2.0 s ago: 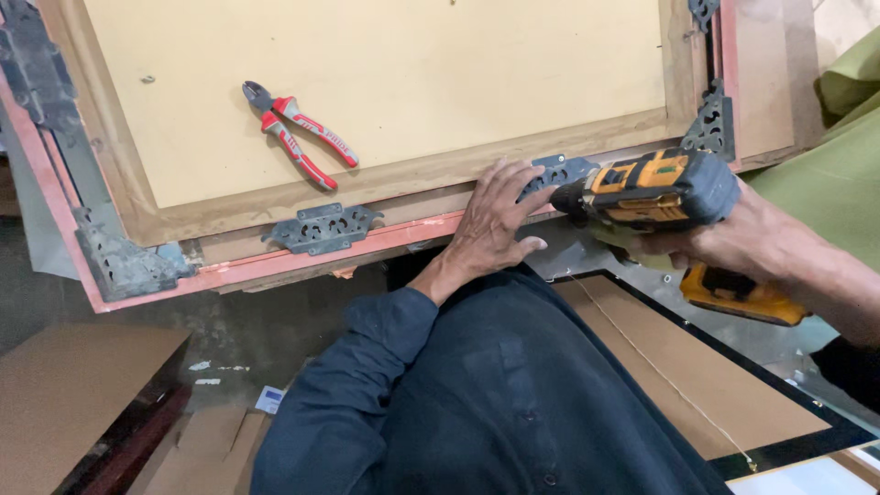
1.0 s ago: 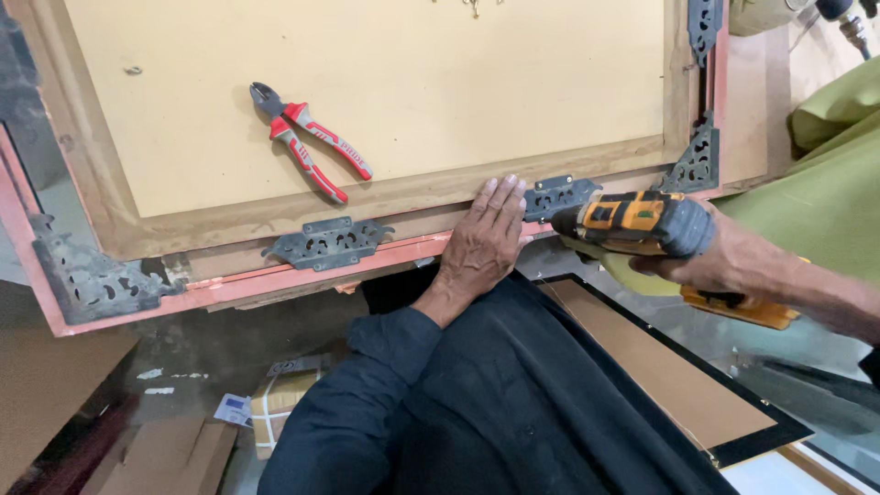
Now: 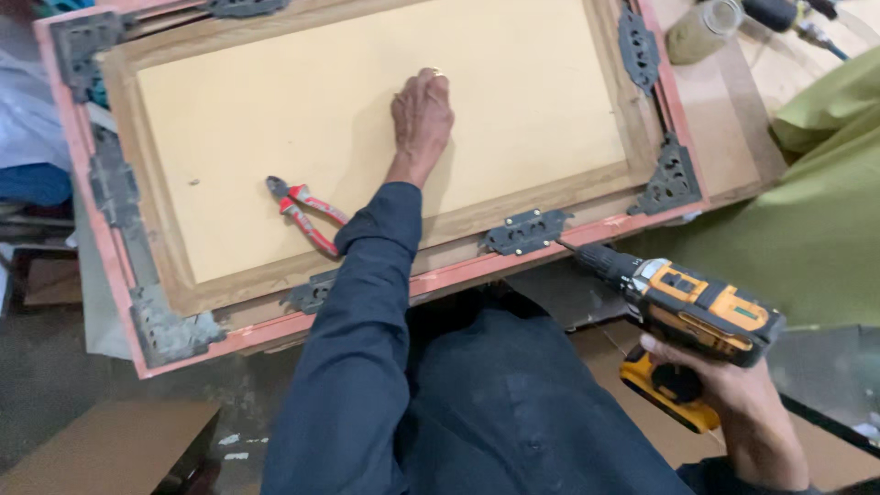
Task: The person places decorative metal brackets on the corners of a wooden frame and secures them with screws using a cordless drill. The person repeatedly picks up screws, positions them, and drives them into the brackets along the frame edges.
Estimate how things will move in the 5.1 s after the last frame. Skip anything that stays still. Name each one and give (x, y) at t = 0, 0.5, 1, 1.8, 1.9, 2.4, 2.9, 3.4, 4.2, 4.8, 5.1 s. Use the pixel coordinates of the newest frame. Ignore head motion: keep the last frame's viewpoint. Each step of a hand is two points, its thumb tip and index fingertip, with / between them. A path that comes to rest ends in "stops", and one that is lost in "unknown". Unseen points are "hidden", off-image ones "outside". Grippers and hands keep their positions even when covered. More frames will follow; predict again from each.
orange and black cordless drill: (690, 316) (656, 351) (645, 343) (651, 347) (661, 348) (825, 269) (778, 217) (780, 201) (778, 183) (704, 271) (645, 276)
small brass screw: hidden hidden (570, 211) (585, 228) (595, 234) (685, 192) hidden hidden (661, 175) stops
left hand: (439, 90)/(442, 91) (517, 153)/(518, 141) (565, 196)/(569, 196) (590, 209)/(592, 217) (601, 213)/(603, 220) (636, 226)/(616, 172) (655, 237)/(674, 174) (657, 232)/(668, 161) (624, 176)/(625, 122) (442, 78)/(431, 81) (435, 65)/(420, 71)
right hand: (653, 345)/(666, 317) (616, 353)/(633, 328) (613, 354)/(627, 340) (625, 341)/(644, 316) (638, 339)/(655, 313) (770, 295)/(784, 260) (734, 238)/(748, 227) (737, 226)/(743, 216) (758, 218)/(762, 184) (669, 295)/(678, 266) (611, 294)/(622, 270)

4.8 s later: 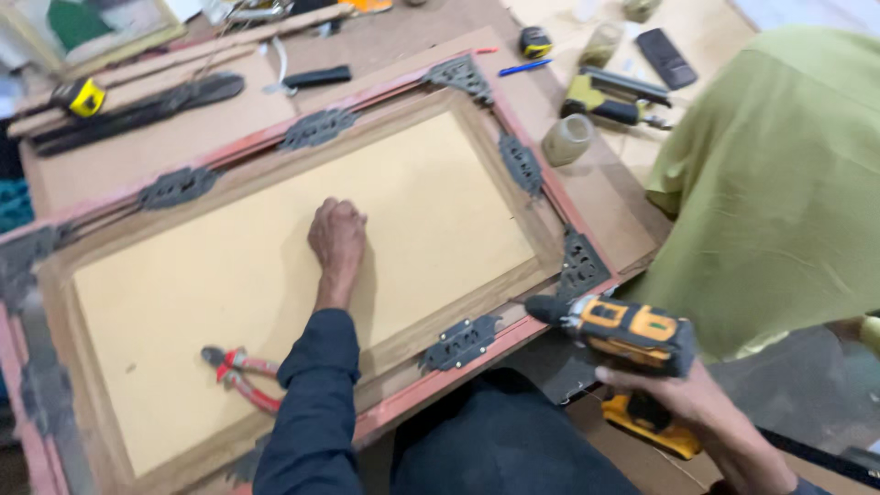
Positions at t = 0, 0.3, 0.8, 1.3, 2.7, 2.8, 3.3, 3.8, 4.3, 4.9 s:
orange and black cordless drill: (630, 346) (578, 365) (595, 349) (618, 339) (666, 357) (694, 327) (678, 279) (680, 276) (674, 267) (682, 259)
small brass screw: hidden hidden hidden (508, 251) hidden hidden (575, 257) stops
left hand: (363, 215)/(354, 219) (352, 208)/(341, 214) (405, 199)/(412, 207) (505, 231)/(512, 242) (574, 272)/(564, 279) (583, 282)/(552, 262) (612, 274)/(542, 229) (606, 275)/(545, 232) (580, 283)/(539, 235) (563, 271)/(533, 231)
right hand: (605, 378)/(608, 345) (551, 390)/(558, 361) (557, 373)/(562, 348) (584, 361)/(588, 338) (648, 376)/(649, 342) (664, 353)/(667, 324) (650, 306)/(653, 283) (653, 305)/(655, 286) (654, 297)/(661, 290) (672, 293)/(671, 279)

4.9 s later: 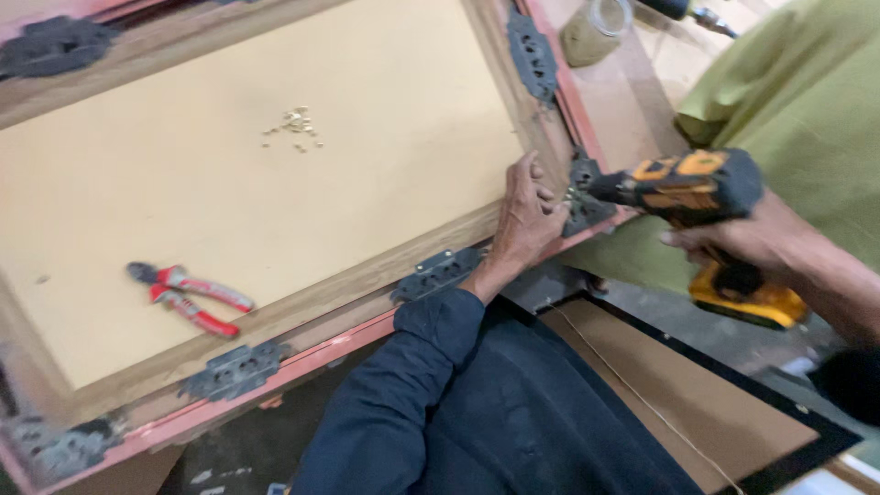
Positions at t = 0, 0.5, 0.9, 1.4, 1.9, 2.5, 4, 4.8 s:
orange and black cordless drill: (694, 202) (717, 253) (749, 315) (640, 332) (642, 339) (672, 325) (671, 197) (709, 202)
small brass screw: hidden hidden hidden (567, 212) (570, 215) (606, 220) hidden (596, 170)
left hand: (559, 202)/(534, 150) (312, 99)/(307, 94) (363, 103)/(362, 98) (556, 202)/(562, 203) (563, 207)/(570, 209) (598, 239)/(587, 215) (593, 203)/(566, 143) (457, 150)/(438, 132)
right hand: (673, 239)/(676, 222) (675, 290)/(683, 275) (689, 327)/(709, 303) (615, 351)/(633, 332) (608, 353)/(626, 330) (634, 334)/(654, 308) (654, 228)/(662, 197) (679, 265)/(690, 242)

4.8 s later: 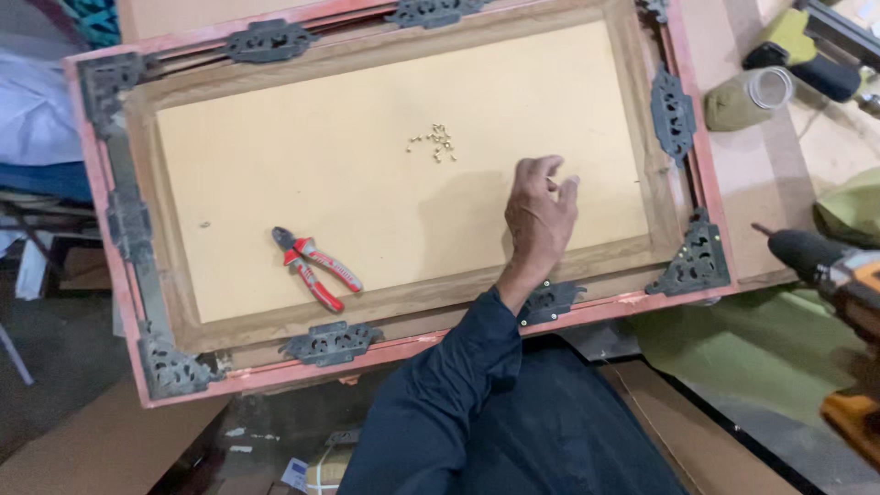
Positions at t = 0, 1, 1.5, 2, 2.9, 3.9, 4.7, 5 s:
orange and black cordless drill: (846, 296) (757, 392) (735, 388) (733, 411) (677, 371) (636, 419) (624, 436) (564, 438)
small brass screw: hidden hidden hidden hidden hidden (527, 293) (516, 343) (453, 350)
left hand: (580, 188)/(564, 168) (723, 253)/(714, 240) (782, 191)/(771, 184) (853, 254)/(828, 235) (456, 146)/(450, 143) (521, 281)/(528, 283) (502, 334)/(509, 334) (438, 346)/(449, 345)
right hand: (796, 354)/(811, 333) (710, 408)/(723, 386) (751, 220)/(758, 229) (735, 221)/(740, 226) (743, 231)/(750, 241) (654, 341)/(661, 346) (595, 432)/(606, 406) (529, 439)/(538, 397)

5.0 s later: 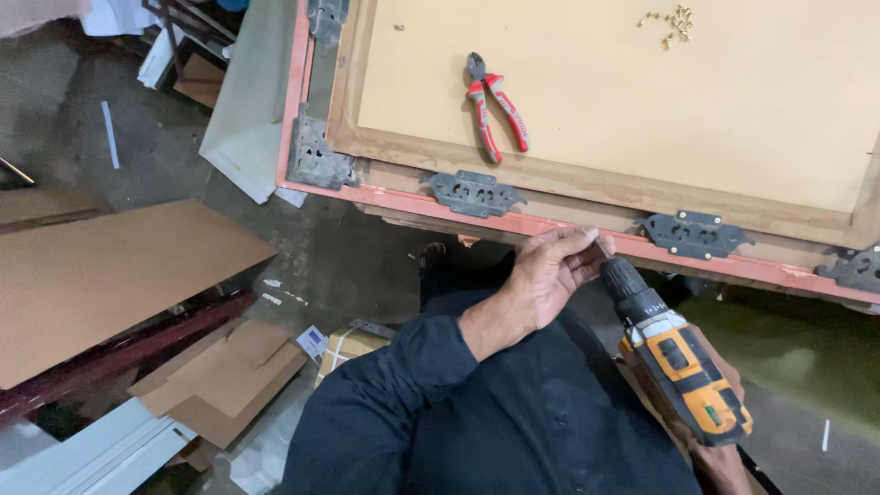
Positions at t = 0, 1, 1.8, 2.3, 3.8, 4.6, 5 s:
orange and black cordless drill: (675, 368) (590, 241) (546, 209) (578, 211) (503, 245) (363, 268) (374, 298)
small brass screw: (598, 243) (470, 210) (444, 205) (466, 205) (400, 190) (349, 164) (374, 188)
left hand: (585, 233)/(594, 237) (446, 225)/(435, 152) (448, 224)/(433, 161) (453, 217)/(437, 164) (312, 209)/(328, 113) (305, 193)/(324, 112) (301, 192)/(323, 112)
right hand: (632, 358)/(659, 323) (543, 277)/(552, 232) (510, 246)/(521, 219) (543, 253)/(547, 217) (466, 283)/(488, 264) (331, 289)/(360, 277) (341, 314)/(360, 306)

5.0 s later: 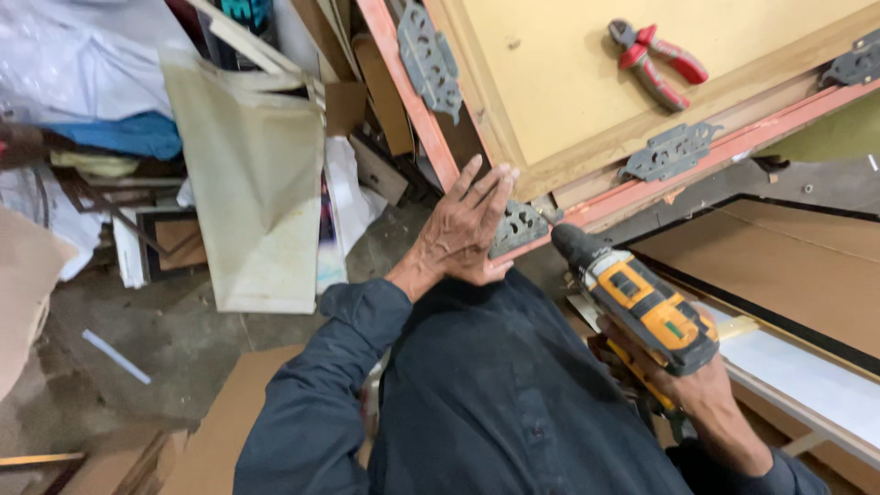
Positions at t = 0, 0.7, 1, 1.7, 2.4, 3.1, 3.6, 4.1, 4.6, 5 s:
orange and black cordless drill: (638, 305) (587, 338) (554, 333) (560, 337) (565, 309) (586, 293) (583, 289) (609, 293) (661, 388) (697, 365)
small brass screw: (540, 214) (536, 223) (535, 223) (532, 222) (517, 210) hidden hidden hidden hidden hidden
left hand: (502, 264)/(510, 175) (504, 259)/(518, 183) (507, 258)/(520, 182) (515, 254)/(518, 182) (512, 256)/(516, 183) (515, 252)/(515, 182) (515, 252)/(515, 181) (511, 259)/(517, 183) (572, 185)/(577, 113) outside
right hand: (623, 340)/(626, 322) (548, 361)/(565, 345) (528, 352)/(557, 331) (527, 351)/(546, 338) (523, 319)/(543, 300) (549, 314)/(562, 286) (553, 312)/(568, 289) (573, 318)/(601, 287) (616, 387)/(640, 373) (628, 346)/(647, 335)

